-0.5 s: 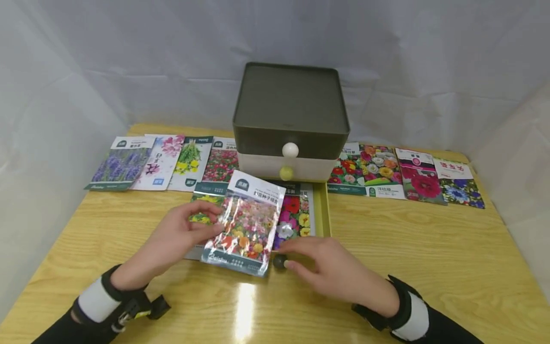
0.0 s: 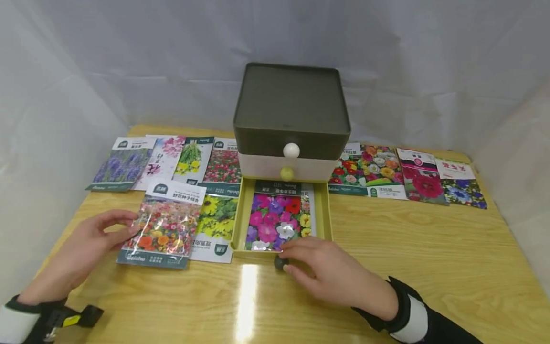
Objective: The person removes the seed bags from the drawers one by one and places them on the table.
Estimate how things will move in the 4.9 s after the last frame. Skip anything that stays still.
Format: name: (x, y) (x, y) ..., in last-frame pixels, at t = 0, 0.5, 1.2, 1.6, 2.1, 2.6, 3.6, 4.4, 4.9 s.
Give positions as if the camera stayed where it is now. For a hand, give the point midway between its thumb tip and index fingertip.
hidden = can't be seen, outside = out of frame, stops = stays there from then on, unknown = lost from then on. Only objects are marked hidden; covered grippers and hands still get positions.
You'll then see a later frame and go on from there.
mixed wildflower seed packet: (164, 225) (155, 222) stops
pink and purple petunia seed packet: (274, 217) (274, 217) (274, 217) (276, 215) (277, 214) (301, 223) (349, 215) stops
white seed packet with red and yellow flowers: (308, 216) (308, 216) (308, 216) (308, 216) (308, 216) (308, 216) (308, 216) (283, 217) (281, 217)
left hand: (138, 219) (126, 216) (233, 206) (245, 222) (250, 215) (271, 220) (260, 219) (252, 227) (253, 225)
right hand: (274, 261) (277, 251) (289, 224) (286, 219) (288, 214) (316, 215) (364, 222) (295, 223) (290, 214)

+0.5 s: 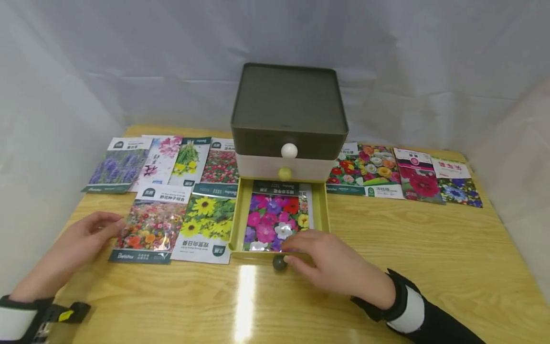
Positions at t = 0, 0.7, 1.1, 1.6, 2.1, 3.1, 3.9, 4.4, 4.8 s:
pink and purple petunia seed packet: (272, 218) (272, 218) (274, 216) (276, 215) (300, 224) (347, 215) stops
white seed packet with red and yellow flowers: (305, 213) (305, 213) (305, 213) (305, 213) (305, 213) (305, 213) (282, 217) stops
left hand: (123, 217) (231, 207) (243, 222) (248, 216) (270, 220) (258, 219) (250, 227) (251, 226) (255, 220)
right hand: (275, 252) (287, 224) (284, 220) (286, 214) (314, 215) (362, 222) (293, 223) (288, 214) (287, 214)

